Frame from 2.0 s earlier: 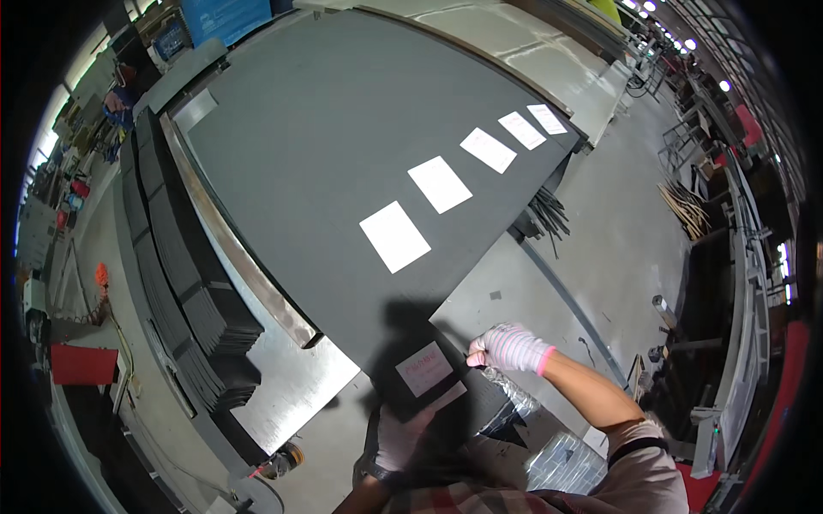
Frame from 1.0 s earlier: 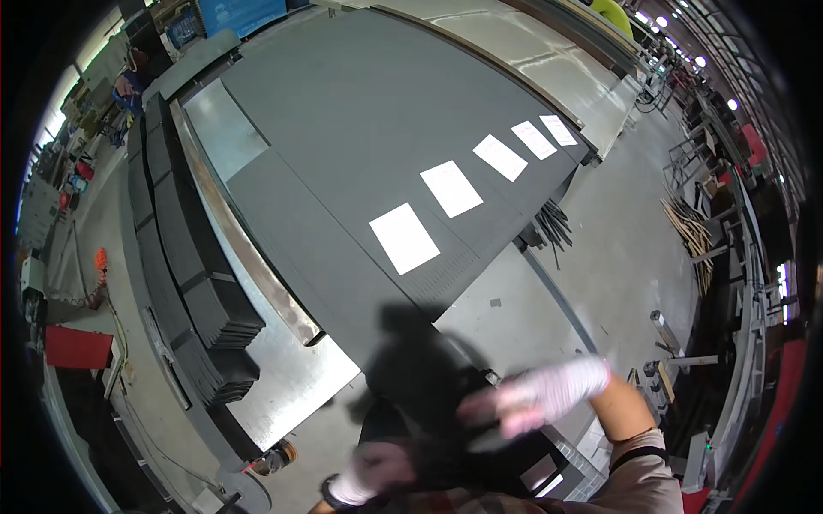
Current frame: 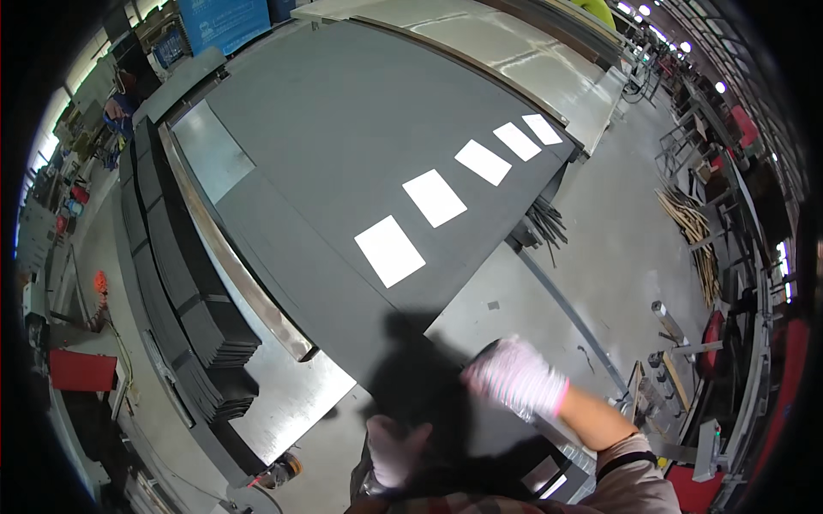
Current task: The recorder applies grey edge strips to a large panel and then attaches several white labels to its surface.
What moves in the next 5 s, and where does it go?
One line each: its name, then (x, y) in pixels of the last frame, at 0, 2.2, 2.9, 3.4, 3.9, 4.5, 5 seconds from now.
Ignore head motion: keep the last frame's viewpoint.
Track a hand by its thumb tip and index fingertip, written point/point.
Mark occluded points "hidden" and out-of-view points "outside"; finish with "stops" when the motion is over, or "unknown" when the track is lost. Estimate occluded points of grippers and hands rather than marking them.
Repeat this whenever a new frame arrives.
bundle of grey foam strips with white label: (379, 347) (432, 406) (454, 447) (478, 459) (471, 452) (447, 454) (439, 441)
roll of black tape: (486, 357) hidden (508, 363) (487, 383) (508, 352) (486, 363) (486, 363)
left hand: (416, 427)/(392, 419) (414, 402)/(408, 389) (475, 449)/(458, 420) (451, 444)/(423, 428) (398, 471)/(396, 483) (400, 476)/(399, 490) (439, 413)/(441, 396)
right hand: (476, 391)/(477, 391) (467, 370)/(474, 374) (489, 428)/(502, 388) (480, 436)/(464, 406) (504, 374)/(503, 363) (456, 467)/(467, 421) (446, 455)/(462, 403)

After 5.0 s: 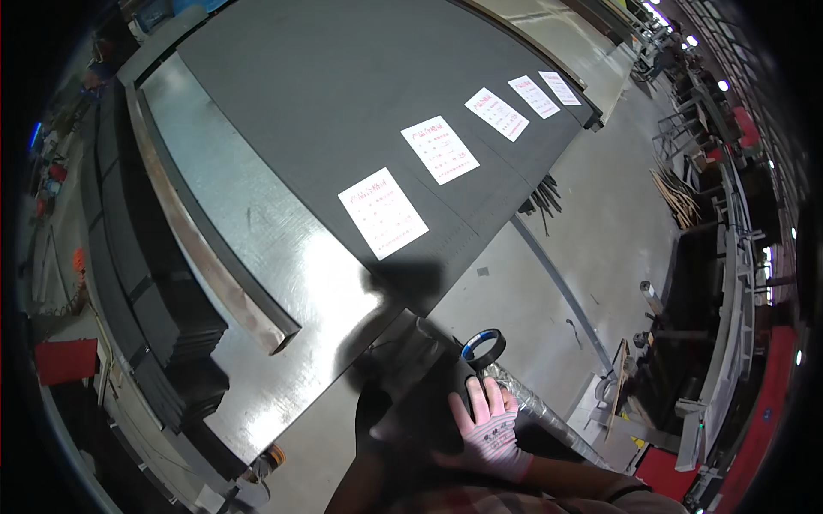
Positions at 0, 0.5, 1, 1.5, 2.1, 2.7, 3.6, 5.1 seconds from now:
bundle of grey foam strips with white label: (431, 443) (426, 437) (493, 470) (483, 462) (483, 462) (408, 451) (105, 192) (181, 305)
taped bundle of grey foam strips: (139, 238) (139, 238) (139, 238) (139, 238) (139, 238) (139, 238) (139, 238) (199, 315)
long square metal bar: (189, 238) (189, 238) (189, 238) (189, 238) (225, 153) (218, 156) stops
roll of black tape: (484, 348) hidden hidden hidden hidden (592, 496) hidden hidden
left hand: (427, 406)/(428, 385) (400, 422)/(408, 433) (451, 360)/(447, 354) (381, 326)/(352, 296) (376, 287)/(311, 269) (271, 358)/(325, 330) (263, 343)/(237, 326) (386, 477)/(384, 457)
right hand: (437, 453)/(454, 395) (430, 457)/(432, 411) (450, 416)/(452, 409) (504, 333)/(508, 321) (540, 364)/(538, 367) (547, 498)/(553, 464) (537, 365)/(545, 346) (512, 417)/(518, 410)

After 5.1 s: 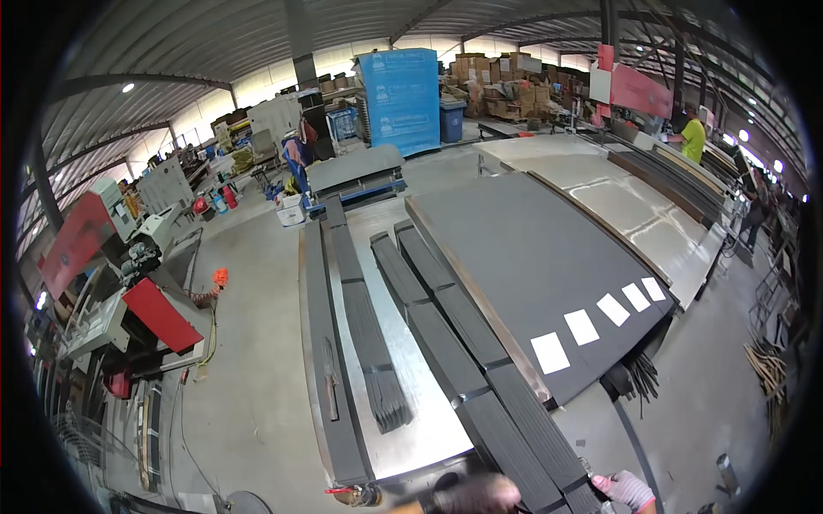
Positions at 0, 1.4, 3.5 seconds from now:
bundle of grey foam strips with white label: (482, 347) (485, 335) (452, 302)
taped bundle of grey foam strips: (450, 366) (447, 337) (427, 311)
left hand: (501, 500)/(504, 490) (476, 374)/(452, 363) (539, 446)/(516, 424)
right hand: (592, 481)/(595, 487) (588, 471)/(591, 464) (623, 477)/(625, 474)

